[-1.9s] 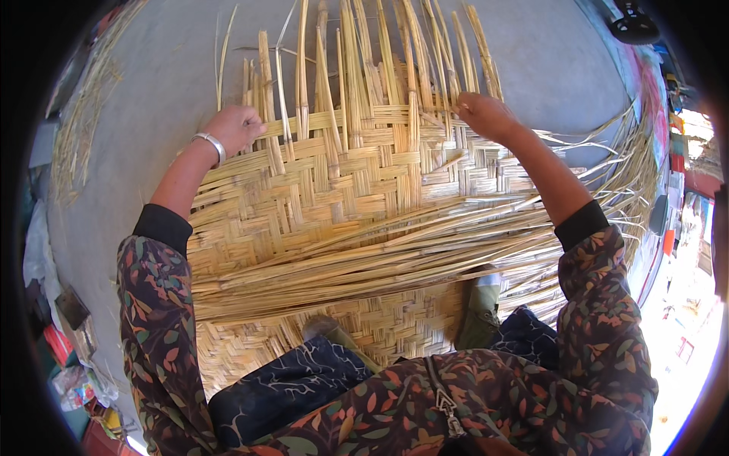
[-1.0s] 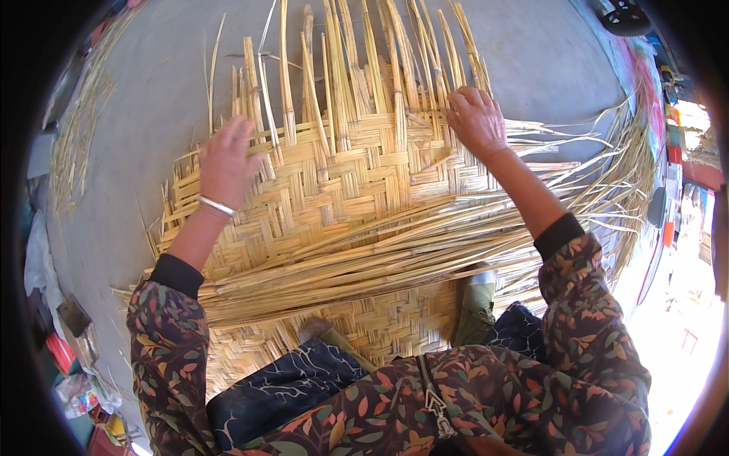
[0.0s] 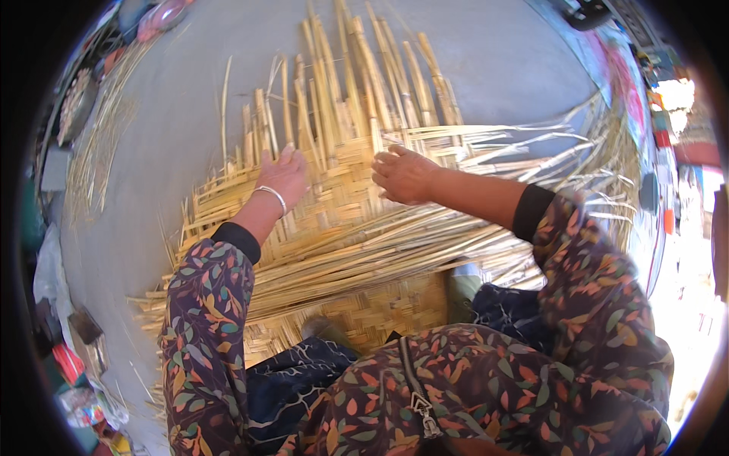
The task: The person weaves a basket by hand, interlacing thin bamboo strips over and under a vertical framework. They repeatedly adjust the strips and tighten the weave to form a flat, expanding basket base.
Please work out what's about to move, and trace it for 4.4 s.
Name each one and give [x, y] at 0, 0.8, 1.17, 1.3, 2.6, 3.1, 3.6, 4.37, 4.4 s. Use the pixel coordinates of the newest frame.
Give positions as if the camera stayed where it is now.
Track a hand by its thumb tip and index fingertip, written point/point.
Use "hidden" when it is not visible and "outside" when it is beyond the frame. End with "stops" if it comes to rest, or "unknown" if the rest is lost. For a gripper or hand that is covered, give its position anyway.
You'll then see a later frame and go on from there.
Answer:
flattened bamboo strip: [364, 141] [419, 132] [428, 131] [435, 129] [449, 131] [413, 134] [401, 138] [378, 140] [372, 142]
left hand: [305, 188]/[301, 161] [288, 188]/[281, 169] [298, 168]/[288, 155] [352, 136]/[343, 124] [509, 126]/[506, 128] [521, 133]/[519, 131] [515, 114]/[516, 115] [207, 178]/[205, 173] [209, 181]/[206, 176]
right hand: [383, 196]/[379, 175] [482, 126]/[480, 125] [488, 124]/[488, 125] [494, 125]/[495, 124] [546, 122]/[535, 122] [558, 129]/[546, 122] [553, 139]/[541, 131] [461, 133]/[457, 129] [457, 127]/[453, 121]

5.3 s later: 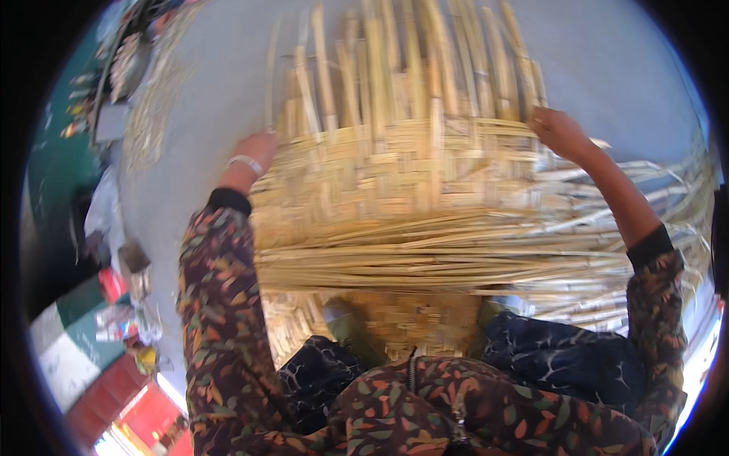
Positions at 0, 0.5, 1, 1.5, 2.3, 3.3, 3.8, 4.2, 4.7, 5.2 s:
flattened bamboo strip: [410, 129] [489, 127] [499, 126] [480, 100] [468, 96] [472, 99] [488, 117] [495, 125] stops
left hand: [266, 148]/[267, 148] [481, 133]/[485, 112] [499, 131]/[487, 125] [494, 116]/[480, 119] [487, 110]/[472, 113] [487, 114]/[474, 120] [489, 125]/[478, 122] [485, 122]/[482, 119] [480, 157]/[482, 132] [488, 153]/[488, 127]
right hand: [530, 125]/[537, 126] [530, 136]/[533, 133] [548, 120]/[543, 114] [526, 120]/[525, 116] [505, 102]/[504, 99] [508, 103]/[508, 100] [528, 95]/[526, 88] [554, 127]/[548, 119] [557, 133]/[549, 129] [543, 130]/[544, 130]

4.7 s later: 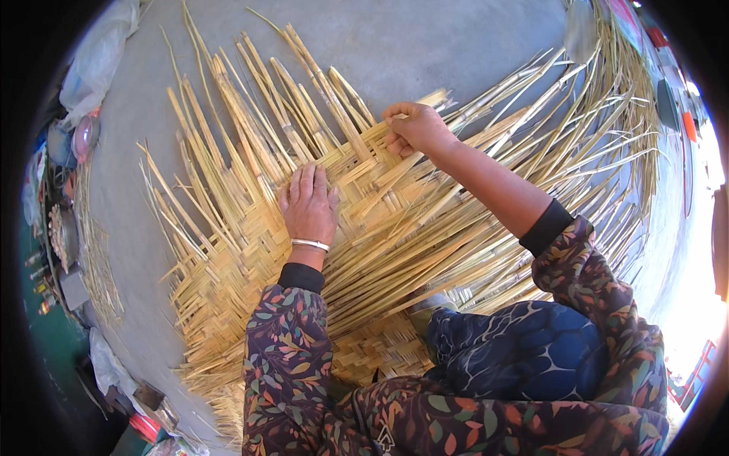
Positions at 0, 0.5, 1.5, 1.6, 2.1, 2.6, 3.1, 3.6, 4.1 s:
flattened bamboo strip: [346, 152] [345, 147] [344, 154] [343, 153] [347, 149] [319, 171] [319, 168] [335, 148] [335, 148]
long split bamboo strip: hidden hidden hidden hidden hidden hidden hidden [411, 153] [435, 136]
left hand: [333, 191]/[321, 169] [336, 184]/[322, 162] [333, 185]/[319, 165] [333, 184]/[320, 166] [344, 189]/[328, 168] [270, 222]/[238, 206] [274, 230]/[241, 211] [373, 209]/[343, 180] [391, 188]/[389, 170]
right hand: [390, 120]/[383, 121] [377, 126]/[384, 122] [377, 131]/[386, 128] [376, 131]/[387, 126] [383, 133]/[386, 125] [343, 197]/[321, 174] [344, 202]/[324, 176] [463, 131]/[459, 133] [461, 124]/[457, 135]

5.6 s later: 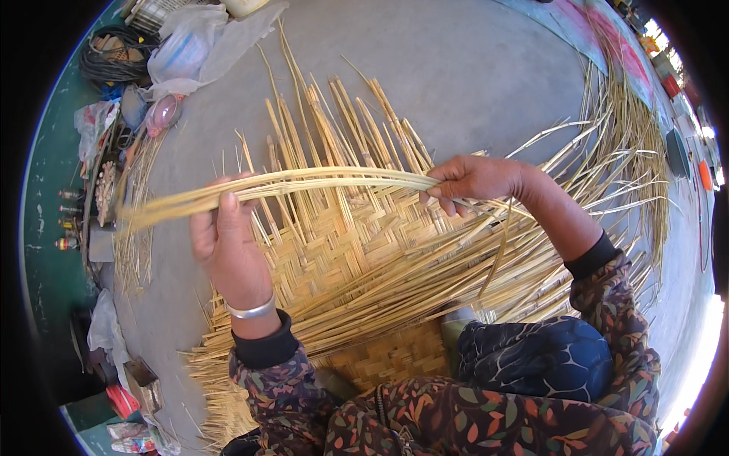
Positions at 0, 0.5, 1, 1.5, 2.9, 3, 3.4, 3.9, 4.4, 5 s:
long split bamboo strip: [342, 177] [337, 197] [364, 209] [365, 216] [274, 212] [271, 212] [277, 217] [273, 229] [274, 228] [279, 232]
left hand: [224, 197]/[223, 176] [322, 224]/[326, 229] [364, 213]/[360, 226] [359, 220]/[357, 234] [272, 194]/[276, 194] [272, 195]/[276, 197] [280, 198]/[273, 199] [269, 194]/[274, 196] [271, 192]/[277, 191] [275, 199]/[280, 198]
right hand: [432, 194]/[423, 204] [406, 181]/[407, 186] [396, 205]/[384, 188] [435, 175]/[421, 169] [357, 173]/[360, 173] [356, 172]/[361, 172] [361, 171]/[358, 161] [342, 168]/[344, 166] [330, 168]/[337, 170] [332, 159]/[340, 161]

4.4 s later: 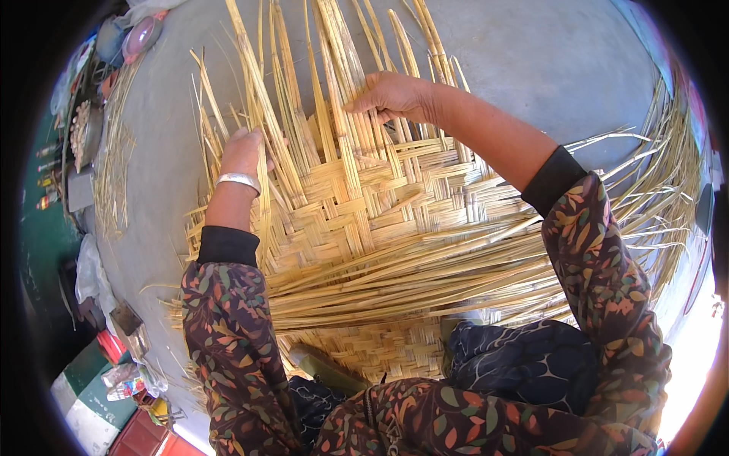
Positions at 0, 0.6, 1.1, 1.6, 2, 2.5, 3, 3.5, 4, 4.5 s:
long split bamboo strip: [262, 173] [269, 175] [278, 182] [268, 176] [266, 147] [281, 125] [311, 127] [320, 137] [324, 135] [325, 134]
left hand: [260, 130]/[268, 125] [265, 136]/[273, 133] [276, 131]/[277, 131] [268, 126]/[279, 120] [272, 127]/[278, 117] [277, 136]/[282, 128] [292, 142]/[293, 142] [291, 152]/[290, 154] [277, 152]/[285, 156] [268, 154]/[273, 158]
right hand: [344, 108]/[353, 110] [348, 98]/[359, 100] [374, 27]/[323, 73] [314, 66]/[306, 90] [289, 64]/[285, 78] [288, 35]/[282, 44] [391, 79]/[380, 79] [421, 120]/[411, 123] [412, 113]/[420, 115] [404, 113]/[418, 118]

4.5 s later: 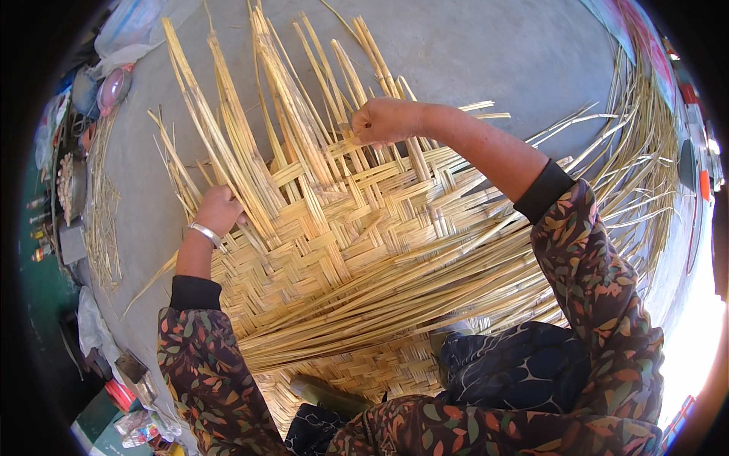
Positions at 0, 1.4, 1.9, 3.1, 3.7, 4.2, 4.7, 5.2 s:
long split bamboo strip: [287, 174] [293, 198] [289, 198] [292, 199] [294, 197] [292, 201] [294, 200] [290, 194]
left hand: [239, 201]/[244, 203] [250, 220]/[248, 223] [287, 139]/[284, 134] [297, 142]/[292, 138] [294, 117]/[290, 111] [282, 85]/[277, 79] [266, 51]/[255, 38] [317, 202]/[306, 180]
right hand: [358, 142]/[372, 145] [354, 171]/[366, 167] [325, 181]/[325, 173] [315, 192]/[321, 181] [310, 189]/[318, 179] [309, 191]/[317, 181] [306, 184]/[317, 175] [318, 168]/[326, 168]

